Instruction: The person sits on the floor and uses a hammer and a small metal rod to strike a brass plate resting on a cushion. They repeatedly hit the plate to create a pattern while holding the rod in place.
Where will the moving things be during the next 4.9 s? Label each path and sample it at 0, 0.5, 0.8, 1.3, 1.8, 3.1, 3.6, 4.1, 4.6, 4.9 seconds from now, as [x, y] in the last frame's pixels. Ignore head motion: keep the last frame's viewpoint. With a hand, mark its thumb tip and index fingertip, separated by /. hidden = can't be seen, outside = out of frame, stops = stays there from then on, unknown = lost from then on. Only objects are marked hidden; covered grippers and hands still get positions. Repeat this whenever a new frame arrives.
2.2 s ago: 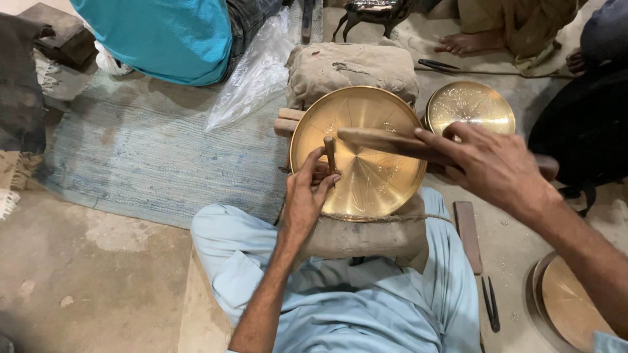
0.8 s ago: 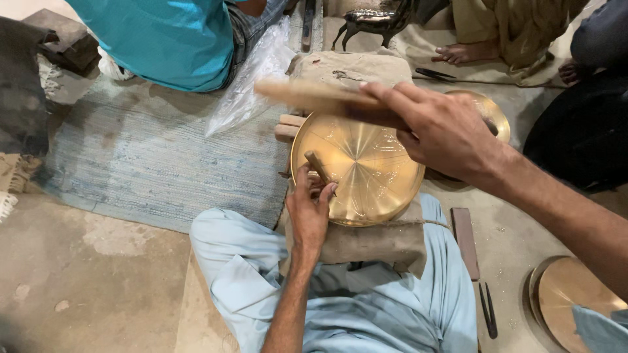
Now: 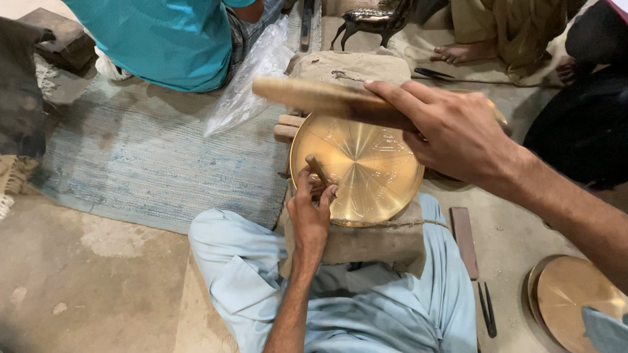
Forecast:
wooden striking stick (hammer): [378, 106] [407, 121] [388, 122] [412, 124] [403, 125] [410, 134] [383, 146] [358, 151] [392, 146] [381, 149]
small metal chisel rod: [319, 172] [322, 179] [323, 179] [327, 181] [323, 184] [325, 190] [326, 190] [326, 189] [328, 193] [329, 193]
left hand: [333, 186]/[316, 165] [336, 186]/[318, 171] [337, 186]/[320, 179] [343, 190]/[320, 180] [338, 192]/[310, 176] [342, 194]/[317, 185] [344, 195]/[320, 187] [347, 194]/[324, 190] stops
right hand: [409, 127]/[378, 83] [397, 127]/[350, 115] [378, 129]/[337, 114] [389, 135]/[351, 119] [397, 127]/[358, 113] [383, 149]/[347, 130] [384, 157]/[349, 131] [364, 156]/[328, 132] [374, 156]/[338, 141] [374, 158]/[339, 138]

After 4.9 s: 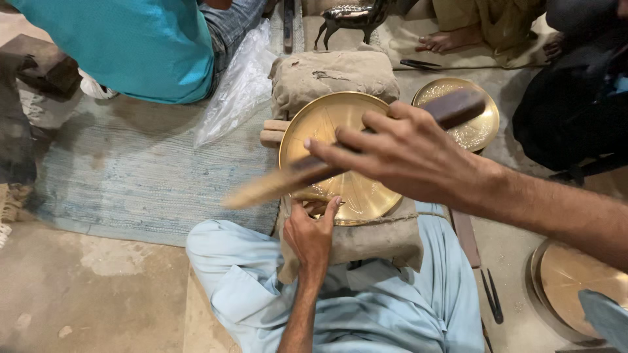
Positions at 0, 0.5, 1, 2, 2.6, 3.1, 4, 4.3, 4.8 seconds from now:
wooden striking stick (hammer): [358, 151] [380, 140] [392, 136] [403, 119] [406, 117] [393, 115] [401, 125] [424, 124] [407, 124]
small metal chisel rod: [317, 197] [317, 196] [320, 195] [330, 173] [331, 176] [331, 177] [330, 180] stops
left hand: [338, 199]/[316, 197] [339, 198]/[320, 200] [341, 199]/[318, 201] [345, 190]/[327, 170] [345, 192]/[331, 174] [348, 192]/[331, 174] [349, 194]/[331, 177] [349, 195]/[331, 182] [352, 195]/[329, 183]
right hand: [353, 160]/[316, 143] [353, 156]/[316, 145] [369, 157]/[332, 139] [402, 125]/[370, 98] [415, 120]/[378, 97] [410, 120]/[370, 96] [401, 142]/[367, 109] [404, 133]/[364, 122] [408, 123]/[365, 109]

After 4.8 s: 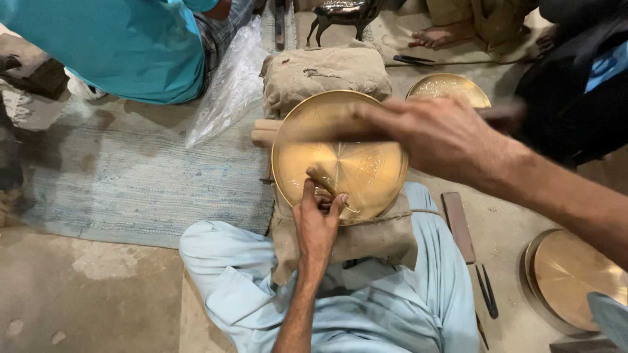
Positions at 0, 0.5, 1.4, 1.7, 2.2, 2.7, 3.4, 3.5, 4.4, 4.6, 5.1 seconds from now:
wooden striking stick (hammer): [400, 124] [390, 122] [430, 143] [418, 140] [385, 135] [396, 120] [392, 116] [393, 116] [403, 122] [403, 124] [386, 113]
small metal chisel rod: [323, 182] [282, 184] [285, 170] [297, 167] [302, 164] [304, 164] [306, 163] [306, 163] [309, 165] stops
left hand: [347, 195]/[323, 183] [305, 185]/[288, 177] [307, 180]/[283, 155] [315, 180]/[285, 156] [318, 179]/[300, 158] [318, 181]/[301, 160] [318, 180]/[300, 154] [319, 181]/[300, 155] [320, 182]/[305, 157] [318, 182]/[306, 155] [321, 185]/[308, 159]
right hand: [401, 123]/[357, 108] [418, 139]/[401, 108] [412, 172]/[427, 134] [415, 171]/[421, 127] [401, 161]/[386, 115] [390, 125]/[360, 102] [391, 133]/[367, 90] [391, 133]/[366, 92] [395, 129]/[361, 104] [400, 133]/[366, 115] [408, 139]/[387, 86]

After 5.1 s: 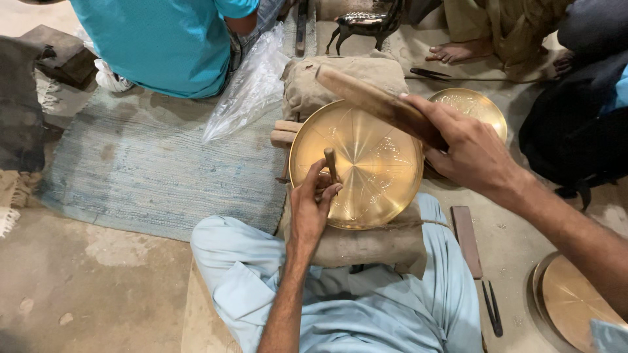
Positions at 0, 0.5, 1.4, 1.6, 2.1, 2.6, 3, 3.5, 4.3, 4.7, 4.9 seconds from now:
wooden striking stick (hammer): [407, 120] [413, 130] [410, 120] [421, 129] [428, 138] [434, 145] [434, 147] [407, 126] [412, 129] [404, 117] [420, 133]
right hand: [427, 146]/[410, 93] [432, 142]/[406, 101] [423, 149]/[407, 99] [426, 144]/[403, 104] [424, 148]/[393, 118] [429, 151]/[392, 125] [440, 152]/[415, 123] [412, 144]/[391, 106] [414, 139]/[393, 109] [426, 145]/[406, 100] [424, 139]/[393, 114]

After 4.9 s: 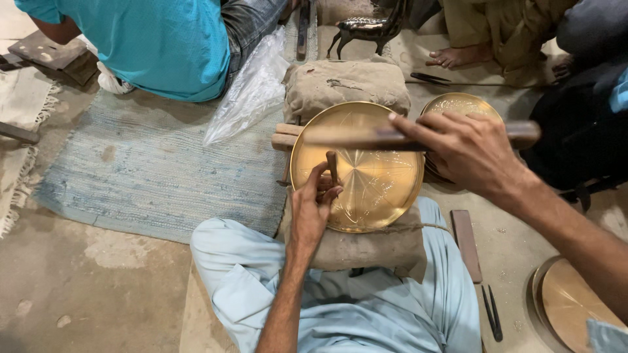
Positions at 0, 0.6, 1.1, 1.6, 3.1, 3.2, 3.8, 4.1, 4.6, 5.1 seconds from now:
wooden striking stick (hammer): [420, 136] [413, 131] [428, 144] [414, 132] [433, 145] [430, 141] [432, 155] [431, 152] [424, 133] [393, 123]
small metal chisel rod: [333, 169] [334, 169] [333, 171] [334, 169] [331, 171] [314, 173] [326, 167] [326, 168] stops
left hand: [339, 188]/[330, 163] [339, 190]/[330, 164] [337, 189]/[329, 164] [335, 191]/[328, 165] [333, 192]/[324, 166] [322, 186]/[309, 158] [333, 185]/[321, 159] [333, 186]/[322, 160] [335, 184]/[321, 160] [335, 185]/[319, 164]
right hand: [424, 143]/[394, 117] [430, 149]/[406, 111] [430, 152]/[401, 126] [424, 157]/[401, 113] [436, 153]/[402, 128] [440, 159]/[412, 121] [430, 169]/[409, 137] [428, 163]/[405, 132] [406, 146]/[373, 132] [410, 144]/[387, 96]

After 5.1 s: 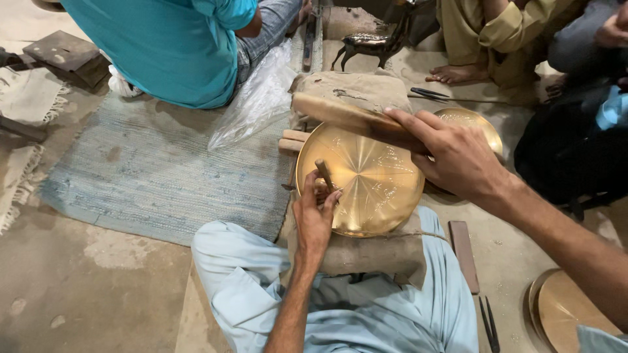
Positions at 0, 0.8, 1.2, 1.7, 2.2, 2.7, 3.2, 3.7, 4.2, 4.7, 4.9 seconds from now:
wooden striking stick (hammer): [397, 132] [400, 142] [433, 158] [440, 176] [438, 171] [440, 179] [439, 172] [439, 151] [448, 158] [441, 182] [437, 189]
small metal chisel rod: [326, 176] [328, 182] [334, 178] [348, 174] [350, 176] [356, 180] [347, 175] [345, 173] [350, 175] [357, 184] [353, 176]
left hand: [338, 192]/[323, 171] [342, 196]/[325, 174] [341, 195]/[329, 171] [345, 195]/[344, 166] [345, 196]/[350, 168] [344, 199]/[354, 172] [346, 195]/[346, 169] [347, 194]/[344, 167] [345, 195]/[349, 167] [346, 200]/[357, 172] [344, 197]/[351, 169]
right hand: [413, 154]/[392, 107] [412, 153]/[387, 121] [432, 171]/[401, 138] [443, 189]/[421, 154] [443, 184]/[428, 150] [447, 194]/[430, 160] [447, 185]/[425, 151] [442, 179]/[443, 129] [443, 177]/[450, 140] [444, 201]/[447, 164] [443, 207]/[430, 170]

